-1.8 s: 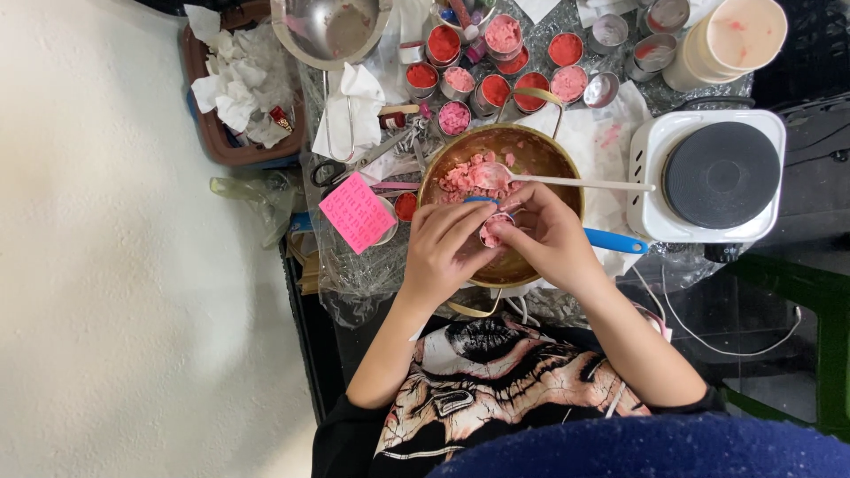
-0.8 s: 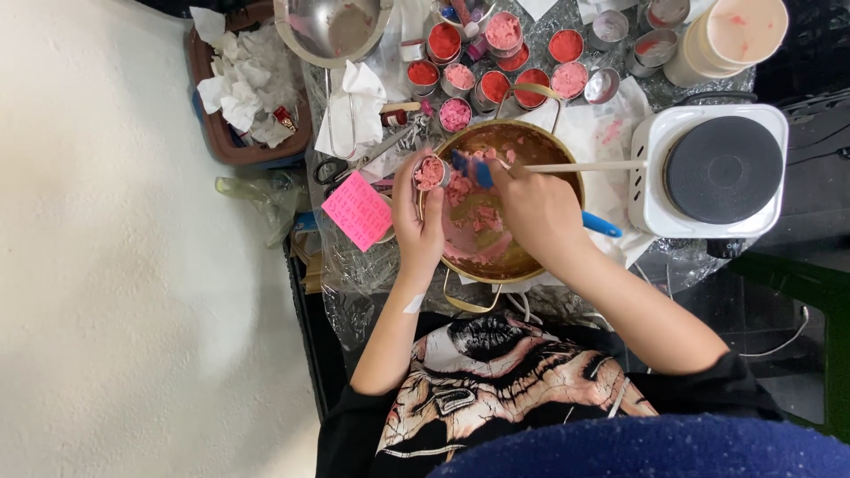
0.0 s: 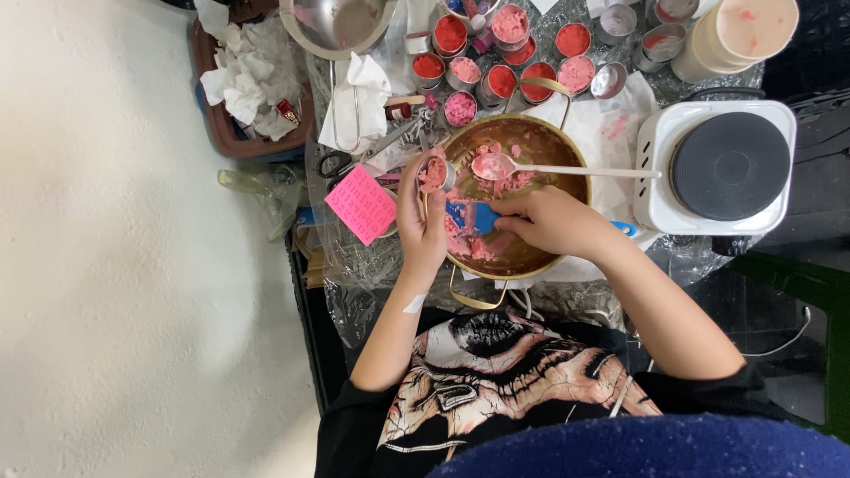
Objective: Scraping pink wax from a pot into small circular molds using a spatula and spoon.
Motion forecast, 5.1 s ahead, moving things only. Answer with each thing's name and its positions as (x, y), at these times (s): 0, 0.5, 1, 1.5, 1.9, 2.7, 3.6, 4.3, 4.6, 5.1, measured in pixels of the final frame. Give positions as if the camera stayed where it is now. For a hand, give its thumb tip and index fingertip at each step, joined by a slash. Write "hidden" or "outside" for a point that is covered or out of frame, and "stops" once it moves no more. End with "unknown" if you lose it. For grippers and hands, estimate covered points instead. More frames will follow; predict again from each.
blue silicone spatula: (531, 222) (513, 219) (537, 200) (562, 209) (575, 210) (584, 214) (568, 257) (582, 268) (554, 280) (537, 257)
small round metal mold: (436, 173) (428, 183) (424, 189) (485, 217) (471, 214) (457, 230) (427, 190) (421, 195) stops
left hand: (438, 188)/(428, 154) (426, 205)/(425, 159) (427, 202)/(421, 168) (499, 235)/(481, 183) (489, 233)/(467, 187) (471, 243)/(458, 194) (429, 204)/(424, 165) (419, 212)/(419, 174) (432, 205)/(420, 172) (425, 212)/(418, 175)
right hand: (498, 228)/(486, 211) (490, 224)/(474, 215) (515, 206)/(512, 182) (540, 211)/(533, 182) (548, 211)/(545, 184) (549, 213)/(543, 178) (529, 259)/(505, 248) (549, 252)/(532, 222) (521, 272)/(509, 238) (479, 249)/(483, 228)

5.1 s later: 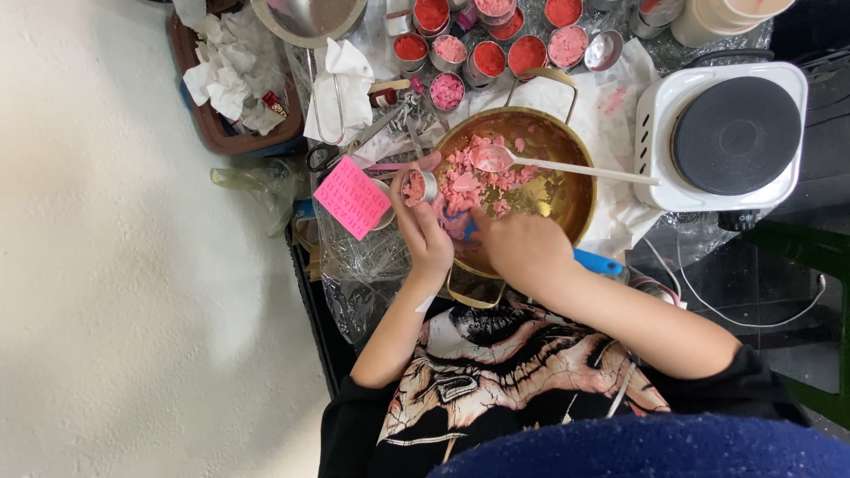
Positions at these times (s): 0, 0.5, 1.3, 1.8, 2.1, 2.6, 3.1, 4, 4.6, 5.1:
blue silicone spatula: (534, 246) (598, 197) stops
small round metal mold: (418, 187) (423, 189) (488, 191) (490, 195) (490, 194) (496, 195) (499, 201) (505, 208) stops
left hand: (419, 202)/(411, 163) (427, 203)/(418, 164) (498, 212)/(473, 171) (498, 214)/(476, 172) (501, 214)/(478, 173) (507, 217)/(483, 172) (488, 210)/(488, 175) (502, 209)/(499, 180) (517, 236)/(509, 186) (505, 225)/(504, 184)
right hand: (478, 238)/(481, 215) (482, 214)/(466, 177) (494, 197)/(494, 165) (496, 207)/(488, 168) (498, 208)/(490, 184) (534, 185)/(518, 158) (504, 225)/(497, 196) (513, 207)/(524, 187) (508, 219)/(517, 188) (509, 209)/(517, 193)

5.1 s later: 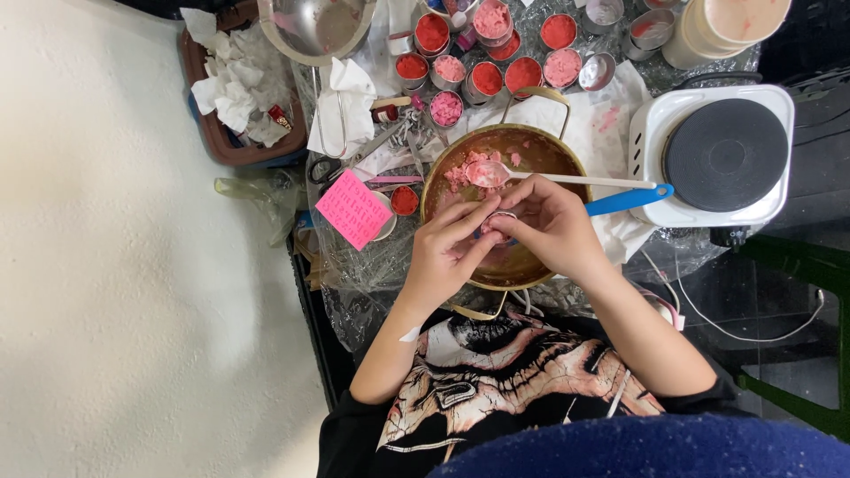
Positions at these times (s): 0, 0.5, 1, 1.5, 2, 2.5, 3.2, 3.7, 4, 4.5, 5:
small round metal mold: (498, 224) (490, 221) (485, 214) (521, 197) (520, 196) (500, 228) (509, 241) (503, 238) (498, 234) (585, 101) (556, 34)
left hand: (496, 236)/(495, 198) (496, 242)/(485, 189) (486, 231)/(479, 181) (491, 242)/(489, 224) (496, 256)/(488, 252) (495, 253)/(488, 208) (501, 254)/(500, 219) (497, 254)/(494, 215) (494, 254)/(498, 215) (487, 241)/(484, 231) (491, 248)/(487, 234)
right hand: (500, 221)/(508, 206) (508, 222)/(502, 201) (521, 211)/(521, 204) (521, 220)/(532, 173) (524, 221)/(529, 176) (494, 250)/(505, 206) (503, 242)/(510, 223) (514, 235)/(508, 218) (494, 261)/(497, 210) (557, 114)/(589, 75) (587, 59)/(583, 37)

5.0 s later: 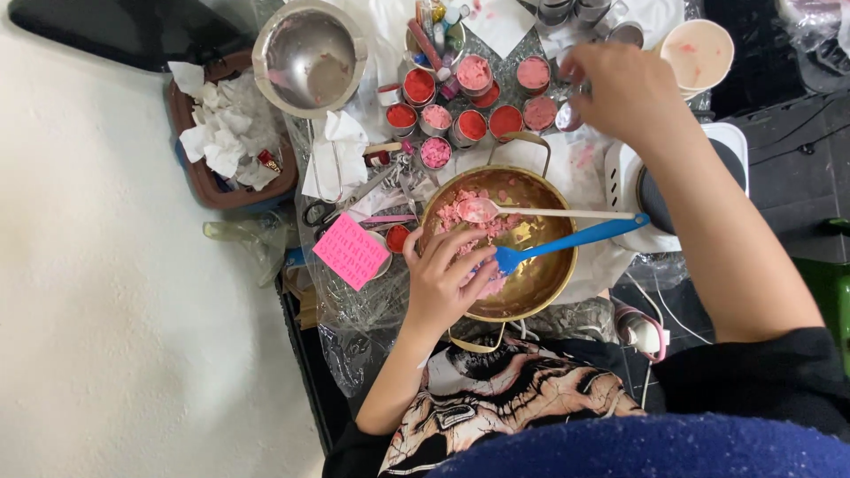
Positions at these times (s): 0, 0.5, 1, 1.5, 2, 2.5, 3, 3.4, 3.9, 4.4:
blue silicone spatula: (564, 243) (564, 243) (564, 243) (564, 243) (565, 252) (573, 252) (613, 225) (578, 197) (487, 140) (487, 147)
white long-handled spoon: (545, 212) (545, 212) (545, 212) (545, 212) (545, 212) (545, 212) (545, 212) (545, 212) (545, 212) (509, 231)
small round metal mold: (568, 116) (592, 110) (607, 91) (522, 201) (458, 235) (442, 230) (449, 232) (447, 233) (446, 235) (434, 233)
left hand: (494, 265)/(490, 252) (477, 240)/(466, 214) (483, 246)/(471, 218) (494, 257)/(460, 211) (465, 246)/(440, 214) (447, 243)/(425, 205) (456, 242)/(439, 207) (455, 244)/(436, 209) (455, 243)/(438, 209) (443, 245)/(427, 207)
right hand: (575, 89)/(570, 69) (592, 135)/(602, 103) (590, 105)/(606, 74) (504, 211)/(524, 173) (532, 258)/(523, 239) (535, 237)/(545, 225) (574, 223)/(577, 202) (550, 203)/(546, 176) (463, 150)/(451, 131) (498, 230)/(507, 206)

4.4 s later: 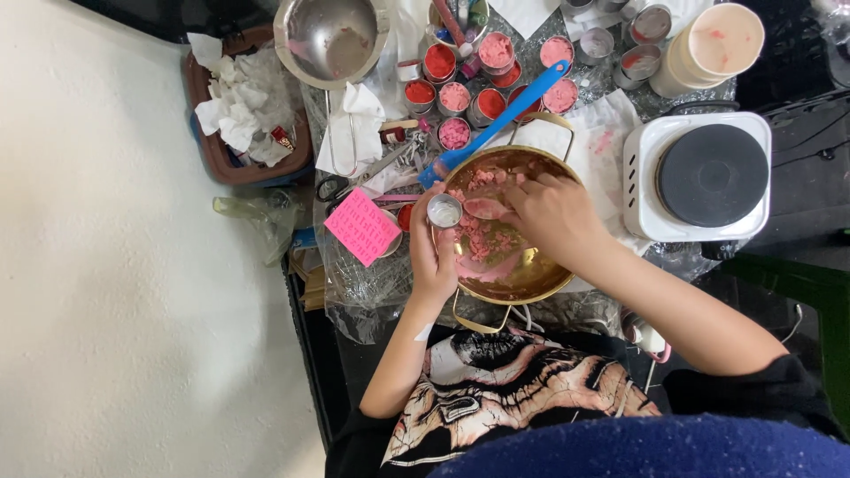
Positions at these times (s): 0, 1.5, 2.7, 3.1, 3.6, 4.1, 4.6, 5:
white long-handled spoon: (518, 212) (583, 207) (545, 256) (583, 251) (582, 242) (578, 212) (589, 219) (589, 219)
small round metal mold: (444, 211) (453, 201) (438, 206) (495, 225) (511, 217) (507, 217) (466, 202) (468, 199)
left hand: (450, 227)/(434, 189) (457, 219)/(446, 182) (446, 222)/(433, 187) (505, 242)/(476, 208) (519, 239)/(493, 201) (518, 238)/(498, 200) (476, 217)/(458, 180) (477, 215)/(458, 177)
right hand: (505, 215)/(515, 191) (552, 200)/(533, 178) (499, 242)/(494, 229) (536, 228)/(529, 199) (557, 228)/(541, 200) (568, 211)/(564, 181) (504, 251)/(489, 209) (486, 261)/(477, 250)

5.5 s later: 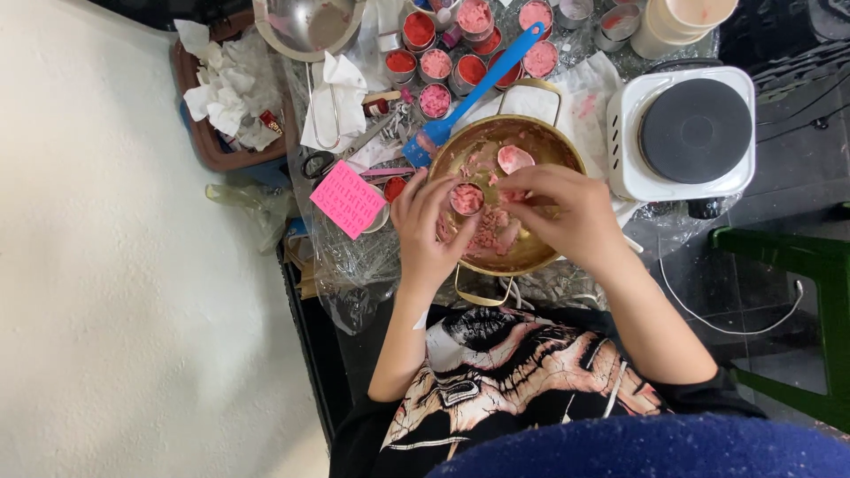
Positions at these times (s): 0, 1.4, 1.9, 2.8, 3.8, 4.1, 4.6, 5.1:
small round metal mold: (466, 199) (493, 208) (493, 211) (495, 214) (494, 216) (495, 221) (494, 217) (493, 214)
left hand: (477, 216)/(454, 180) (496, 229)/(483, 188) (492, 232)/(483, 193) (491, 234)/(486, 196) (492, 236)/(487, 195) (492, 238)/(491, 201) (489, 230)/(483, 206) (475, 218)/(470, 210)
right hand: (505, 211)/(500, 189) (500, 214)/(492, 188) (492, 217)/(480, 187) (491, 214)/(480, 191) (495, 217)/(479, 187) (489, 226)/(480, 193) (496, 217)/(484, 190) (502, 235)/(485, 193)

